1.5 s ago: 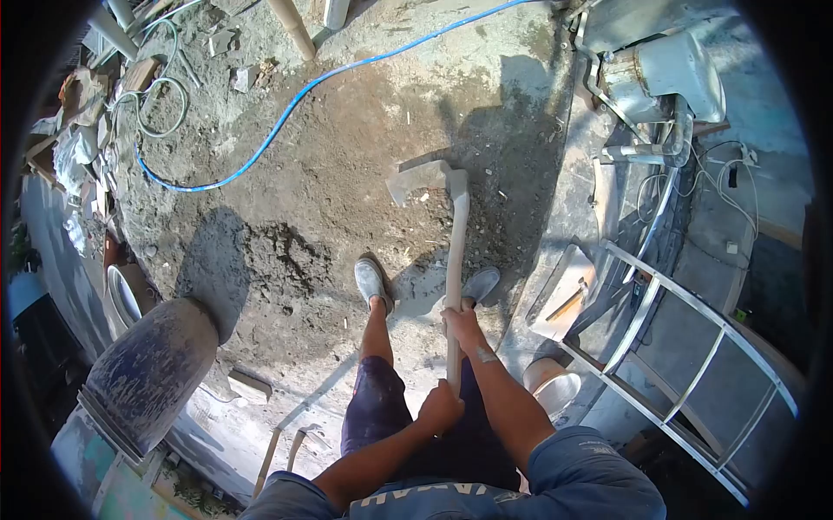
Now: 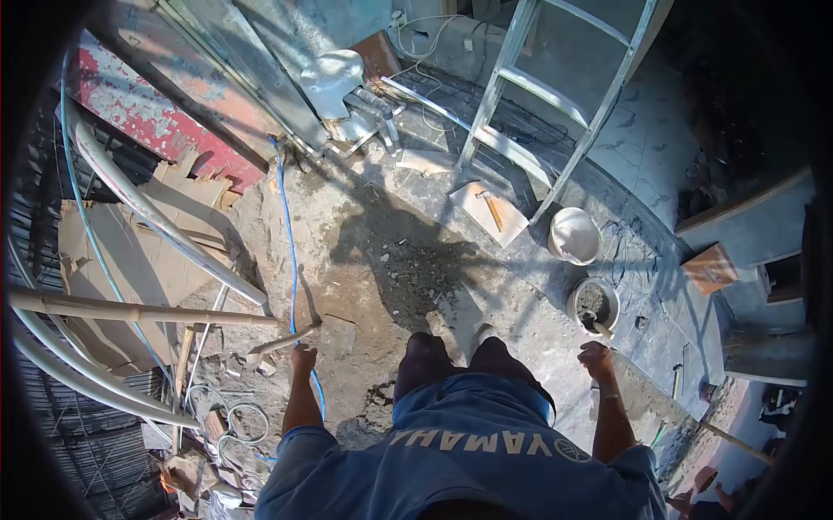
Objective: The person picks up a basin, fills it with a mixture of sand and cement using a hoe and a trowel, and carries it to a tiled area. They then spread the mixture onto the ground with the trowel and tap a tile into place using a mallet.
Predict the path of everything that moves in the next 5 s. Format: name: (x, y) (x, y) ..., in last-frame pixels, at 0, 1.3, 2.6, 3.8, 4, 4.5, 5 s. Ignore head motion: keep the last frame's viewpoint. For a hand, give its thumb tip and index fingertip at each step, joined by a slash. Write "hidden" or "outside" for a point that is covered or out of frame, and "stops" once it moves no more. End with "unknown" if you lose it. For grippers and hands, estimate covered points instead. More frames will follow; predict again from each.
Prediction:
left hand: (315, 350)/(306, 347) (563, 402)/(564, 398) outside outside outside outside outside
right hand: (579, 359)/(581, 352) outside outside outside outside outside outside

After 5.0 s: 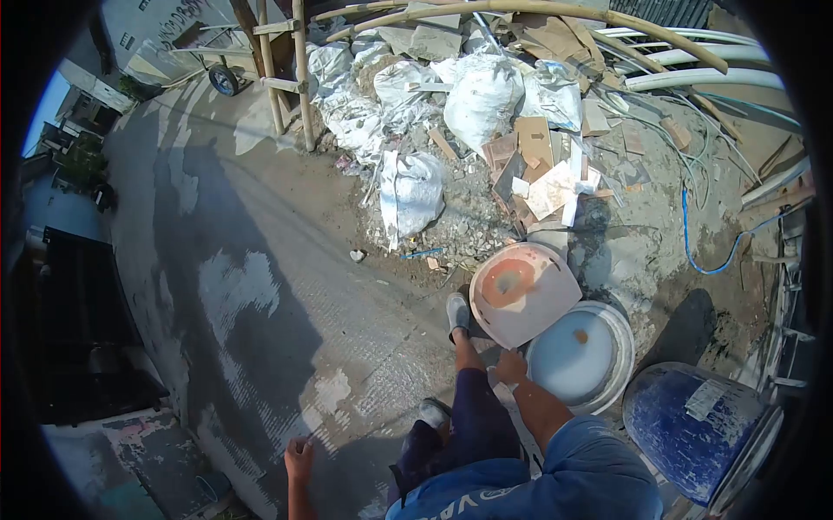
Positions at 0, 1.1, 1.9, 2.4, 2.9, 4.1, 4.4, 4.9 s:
pink plastic scoop-shaped basin: (523, 294) (552, 150) (504, 394) outside outside outside outside (713, 508)
left hand: (308, 445)/(304, 443) (304, 314)/(302, 313) (324, 257)/(321, 261) (438, 468)/(439, 467) outside outside outside (718, 507)/(714, 502)
right hand: (490, 369)/(505, 356) (553, 140)/(550, 139) (501, 465)/(513, 458) outside outside outside outside unknown

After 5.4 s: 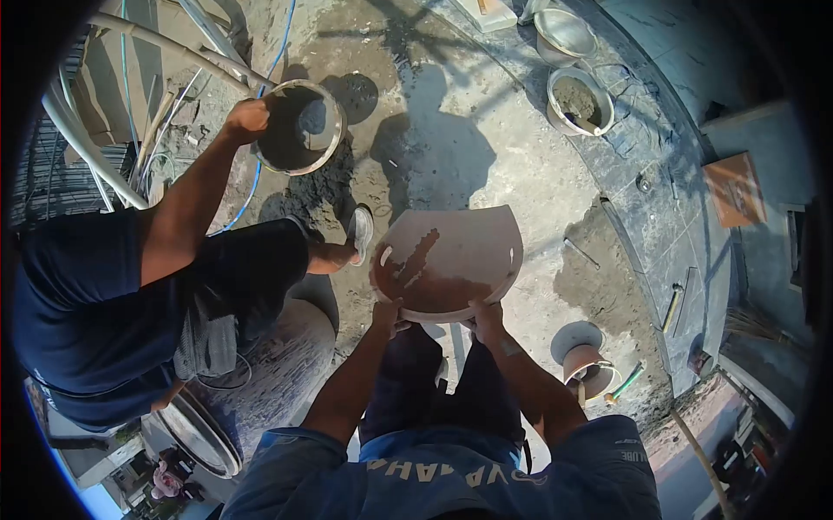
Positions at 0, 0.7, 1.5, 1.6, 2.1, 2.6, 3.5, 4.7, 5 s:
long wooden-handled hoe: (242, 71) (242, 71) (242, 71) (242, 71) (242, 71) (237, 73) (361, 35) (367, 26) (354, 29)
pink plastic scoop-shaped basin: (446, 263) (407, 161) (391, 117) (396, 126) (397, 113) stops
left hand: (401, 297)/(398, 300) (374, 178)/(371, 180) (358, 122)/(355, 128) (360, 131)/(358, 136) (368, 126)/(366, 137) (186, 46)/(195, 49) (402, 43)/(395, 50) (339, 57)/(335, 71) (346, 33)/(344, 38)
right hand: (471, 300)/(475, 294) (418, 161)/(425, 164) (404, 102)/(412, 107) (408, 106)/(414, 111) (414, 95)/(433, 97) (467, 53)/(482, 50) (346, 27)/(350, 28) (353, 40)/(359, 40) (333, 19)/(336, 20)

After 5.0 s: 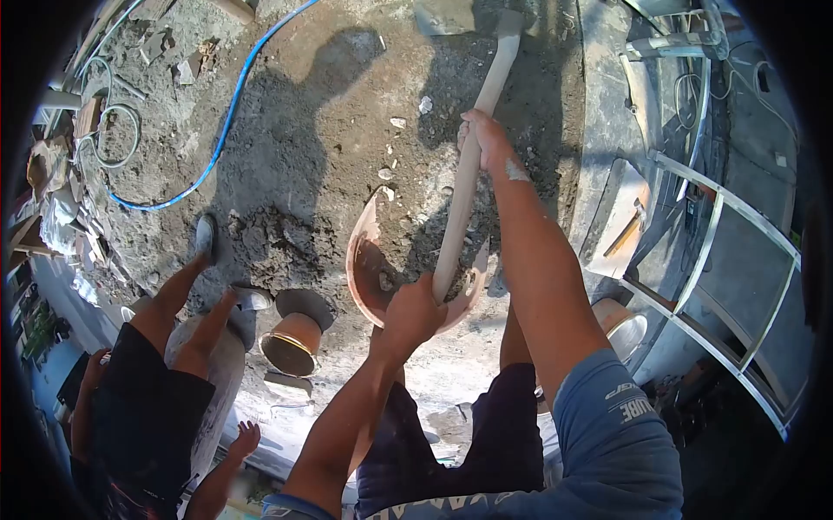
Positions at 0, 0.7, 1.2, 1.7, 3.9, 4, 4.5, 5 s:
long wooden-handled hoe: (474, 136) (444, 251) (508, 262) (527, 217) (487, 172) (478, 188) (461, 248) (608, 156)
pointed metal trowel: hidden hidden hidden hidden (620, 365) (622, 349) (642, 333) hidden
left hand: (441, 307)/(430, 291) (424, 450)/(418, 434) (442, 464)/(434, 450) (447, 379)/(443, 364) (527, 390)/(504, 364) (523, 427)/(499, 400) (426, 457)/(406, 442) (616, 338)/(603, 322)
right hand: (463, 116)/(466, 126) (422, 261)/(426, 267) (480, 289)/(484, 287) (522, 219)/(524, 225) (610, 375)/(602, 381) (614, 358)/(609, 365) (513, 215)/(492, 217) (598, 111)/(601, 115)

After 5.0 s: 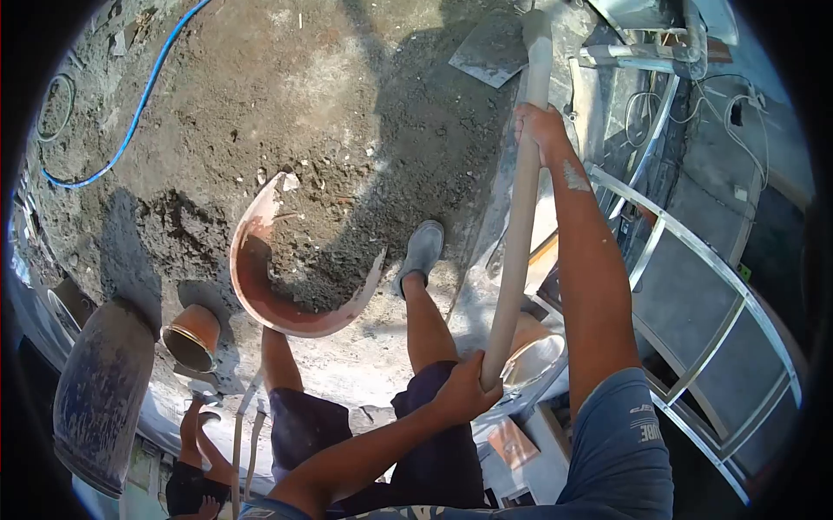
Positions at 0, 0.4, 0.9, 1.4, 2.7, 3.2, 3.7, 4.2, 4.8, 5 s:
long wooden-handled hoe: (528, 162) (545, 182) (489, 261) (443, 318) (478, 242) (352, 374) (290, 282) (255, 338) (248, 423) (281, 434)
left hand: (501, 382)/(488, 360) (546, 401)/(530, 383) (507, 478)/(488, 460) (418, 517)/(399, 490) (439, 443)/(427, 420) outside/(289, 517) (256, 444)/(248, 429) (241, 478)/(231, 462) outside/(225, 511) outside
right hand: (516, 108)/(520, 112) (529, 130)/(528, 136) (471, 219)/(474, 225) (447, 251)/(448, 256) (479, 182)/(486, 183) (393, 294)/(395, 297) (326, 216)/(331, 221) (309, 267)/(314, 273) (307, 369)/(309, 368) (302, 403)/(308, 401)

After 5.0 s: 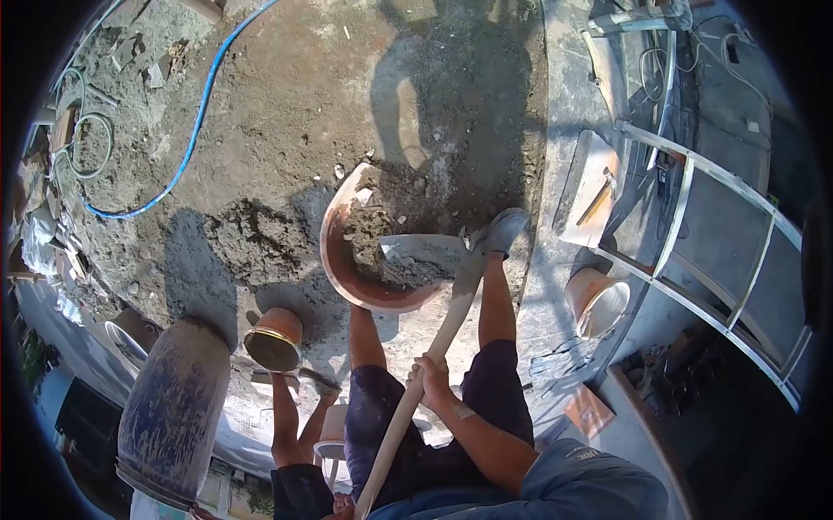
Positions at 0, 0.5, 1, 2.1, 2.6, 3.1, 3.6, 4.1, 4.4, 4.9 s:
long wooden-handled hoe: (437, 351) (383, 189) (173, 231) (365, 287) stops
pink plastic scoop-shaped basin: (388, 242) (388, 242) (388, 242) (388, 242) (388, 242) (395, 244) (396, 266) (396, 269) stops
pointed metal trowel: hidden hidden (605, 332) (600, 305) (556, 265) (491, 210) (504, 218) (442, 249) (459, 164) (426, 253)
left hand: outside/(349, 509) (300, 441)/(285, 408) (97, 319)/(102, 303) (384, 402)/(369, 380) (357, 304)/(334, 308) (367, 299)/(358, 291) (374, 323)/(362, 315) (379, 322)/(368, 316) (387, 327)/(377, 322) (386, 328)/(377, 323)
right hand: (417, 359)/(422, 358) (416, 138)/(414, 141) (529, 332)/(541, 327) (585, 324)/(592, 321) (538, 296)/(546, 287) (489, 242)/(497, 223) (490, 246)/(502, 232) (480, 262)/(469, 243) (477, 199)/(474, 179) (465, 255)/(446, 243)

